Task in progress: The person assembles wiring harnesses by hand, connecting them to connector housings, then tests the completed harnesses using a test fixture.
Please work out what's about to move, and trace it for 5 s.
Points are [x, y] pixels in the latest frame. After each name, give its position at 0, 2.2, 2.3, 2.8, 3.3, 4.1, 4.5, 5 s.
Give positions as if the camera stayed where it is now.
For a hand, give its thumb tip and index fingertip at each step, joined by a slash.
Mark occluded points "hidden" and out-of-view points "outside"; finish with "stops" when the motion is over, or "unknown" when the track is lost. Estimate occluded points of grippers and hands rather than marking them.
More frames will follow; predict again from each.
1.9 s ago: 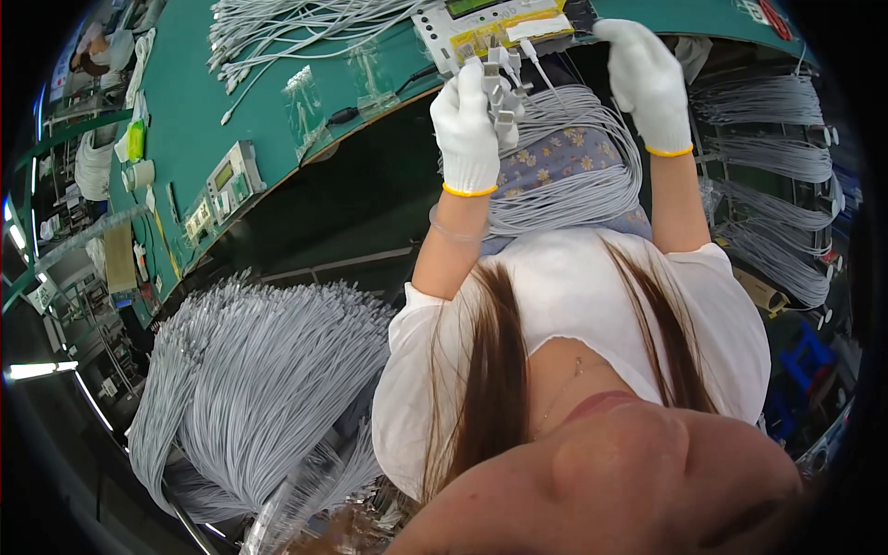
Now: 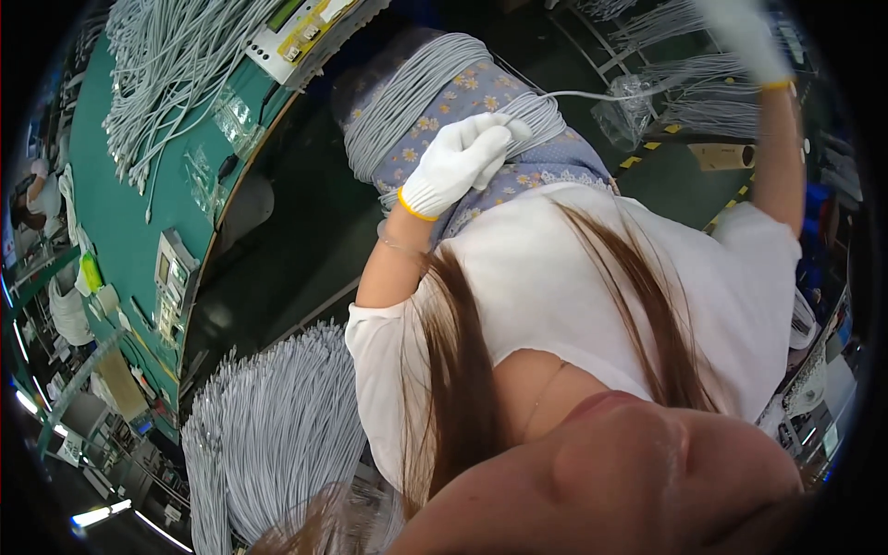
thick bundle of grey USB cables: [531, 119] [466, 163] stops

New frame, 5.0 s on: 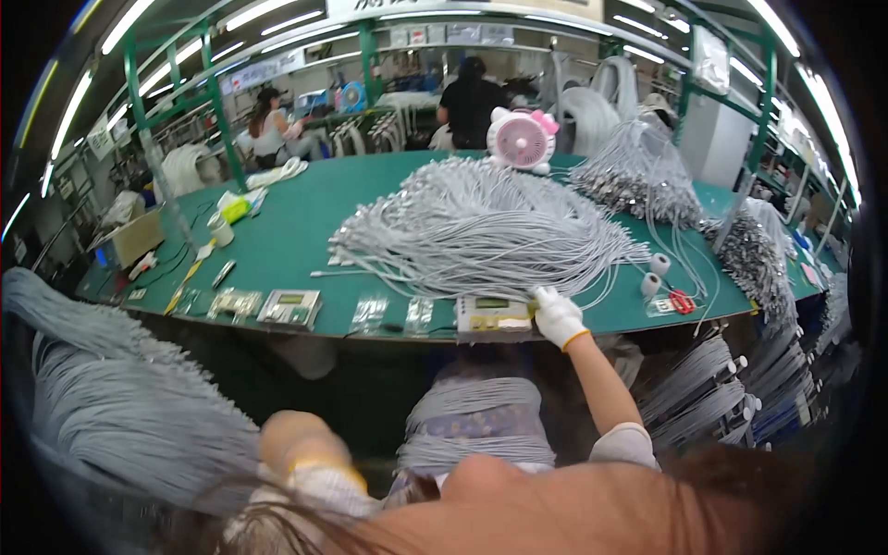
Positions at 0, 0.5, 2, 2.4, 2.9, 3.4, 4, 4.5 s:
small bunch of grey USB cables: hidden [472, 374] [471, 411] [497, 362] [480, 458] [485, 455] [458, 428] [487, 398]
left hand: [397, 365]/[408, 350] [433, 315]/[447, 315] [430, 291]/[447, 298] [334, 301]/[355, 293] [286, 396]/[291, 393] [397, 379]/[408, 384] [407, 323]/[426, 319] [343, 316]/[356, 323]
right hand: [536, 314]/[533, 297] [509, 373]/[506, 366] [519, 367]/[506, 381] [670, 334]/[674, 345] [690, 423]/[691, 426] [644, 366]/[639, 349] [525, 382]/[520, 382] [687, 365]/[688, 366]

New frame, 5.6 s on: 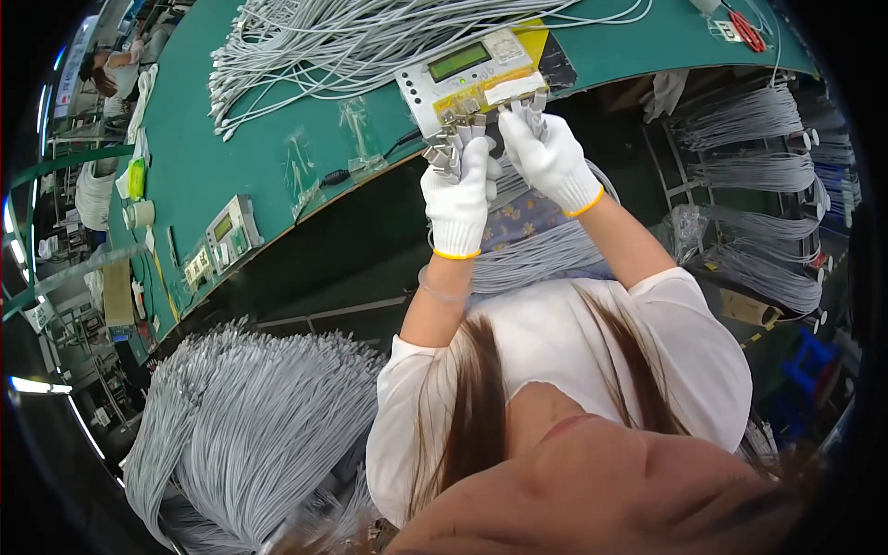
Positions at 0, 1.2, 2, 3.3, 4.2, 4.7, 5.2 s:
small bunch of grey USB cables: [511, 187] [520, 172] [505, 192] [532, 171] [540, 165] [529, 169] [506, 189]
left hand: [476, 138]/[490, 147] [455, 138]/[480, 155] [445, 130]/[475, 144] [483, 121]/[509, 146] [469, 132]/[493, 151] [482, 129]/[505, 144] [467, 136]/[492, 157]
right hand: [505, 115]/[513, 148] [546, 117]/[557, 156] [500, 119]/[508, 152] [537, 101]/[537, 131] [542, 96]/[535, 122] [543, 105]/[544, 138] [503, 104]/[503, 137]

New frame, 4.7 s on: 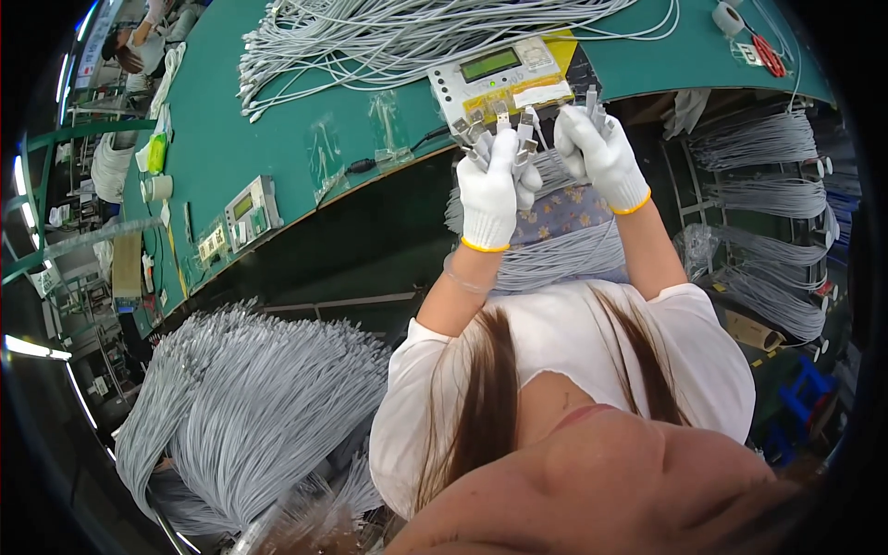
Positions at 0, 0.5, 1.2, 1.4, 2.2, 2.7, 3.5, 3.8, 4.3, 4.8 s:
small bunch of grey USB cables: [551, 173] [527, 191] [557, 177] [560, 175] [533, 186] [558, 171] [543, 179] [528, 185] [530, 188] [554, 173]
left hand: [508, 131]/[529, 147] [494, 136]/[515, 158] [500, 121]/[524, 136] [512, 131]/[532, 147] [500, 136]/[511, 150] [478, 134]/[518, 159] [473, 125]/[518, 153] [461, 131]/[506, 157] [486, 126]/[516, 152] [484, 133]/[519, 158]
right hand: [568, 112]/[567, 145] [530, 108]/[527, 141] [596, 92]/[592, 127] [592, 99]/[583, 133] [523, 113]/[522, 140] [586, 95]/[562, 114] [570, 118]/[565, 157] [540, 111]/[533, 147] [530, 110]/[526, 142] [582, 106]/[568, 133]

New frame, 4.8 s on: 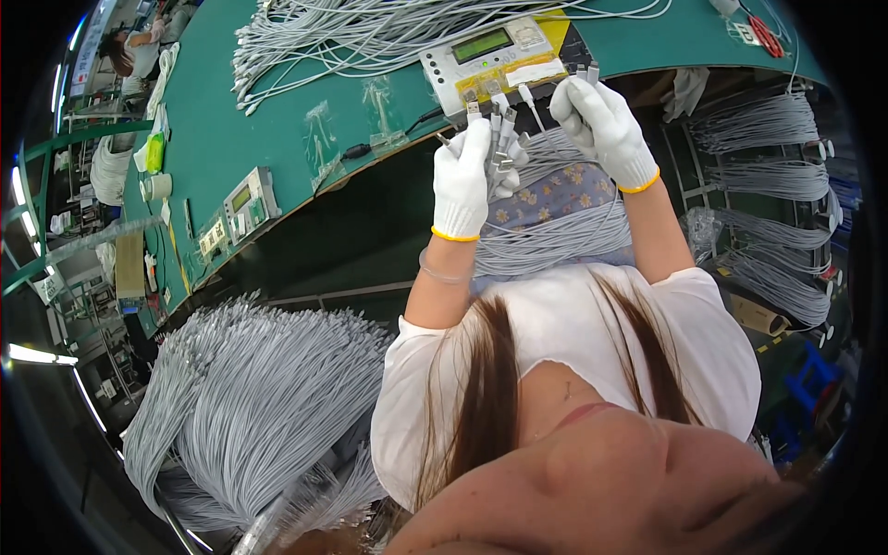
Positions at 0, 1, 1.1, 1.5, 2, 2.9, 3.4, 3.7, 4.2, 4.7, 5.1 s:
thick bundle of grey USB cables: [552, 241] [552, 241] [552, 241] [552, 241] [552, 241] [552, 241] [552, 241] [552, 241] [547, 239] [464, 276] [462, 237]
small bunch of grey USB cables: [549, 153] [523, 169] [526, 166] [554, 149] [517, 157] [468, 230] hidden hidden hidden hidden hidden
left hand: [477, 115]/[515, 139] [470, 103]/[508, 135] [477, 105]/[515, 137] [471, 100]/[518, 137] [484, 131]/[503, 138] [365, 150]/[384, 158] [422, 245]/[407, 246] [513, 156]/[535, 161] [444, 264]/[477, 261] [347, 248]/[358, 227] [302, 173]/[319, 145]
right hand: [575, 84]/[563, 111] [520, 91]/[522, 124] [523, 89]/[523, 121] [575, 80]/[561, 109] [522, 94]/[526, 130] [530, 95]/[526, 107] [658, 171]/[659, 172] [562, 145]/[551, 156] [567, 217]/[562, 195] [459, 301]/[420, 271] [410, 237]/[391, 188]

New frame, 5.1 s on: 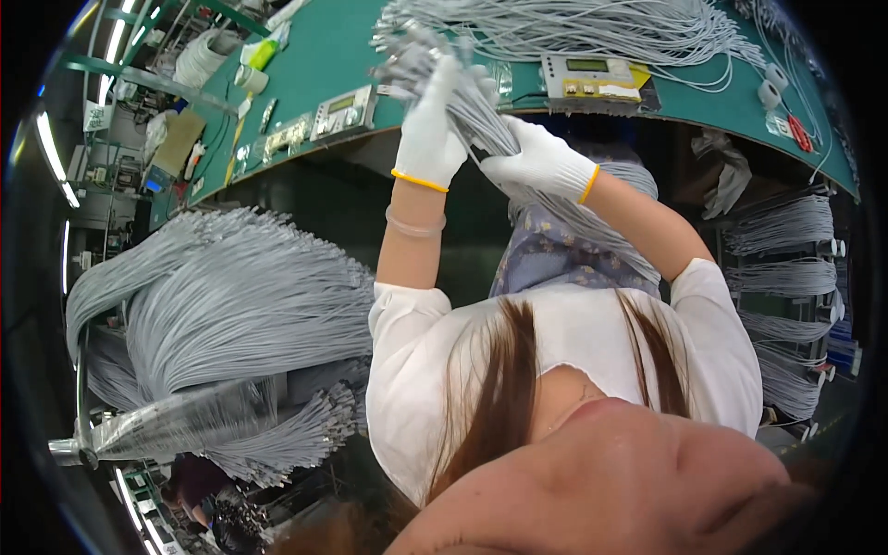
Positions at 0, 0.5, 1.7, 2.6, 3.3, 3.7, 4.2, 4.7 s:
thick bundle of grey USB cables: [534, 180] [567, 186] [594, 151] [692, 160] [693, 182] [689, 185] [752, 216] [729, 208]
left hand: [443, 74]/[460, 68] [514, 61]/[503, 68] [509, 103]/[502, 86] [662, 17]/[716, 59] [676, 37]/[715, 75] [721, 136]/[722, 114] [778, 183]/[787, 156] [795, 206]/[801, 158]
right hand: [493, 165]/[492, 128] [522, 156]/[512, 156] [548, 128]/[549, 105] [706, 102]/[699, 71] [690, 142]/[686, 91] unknown

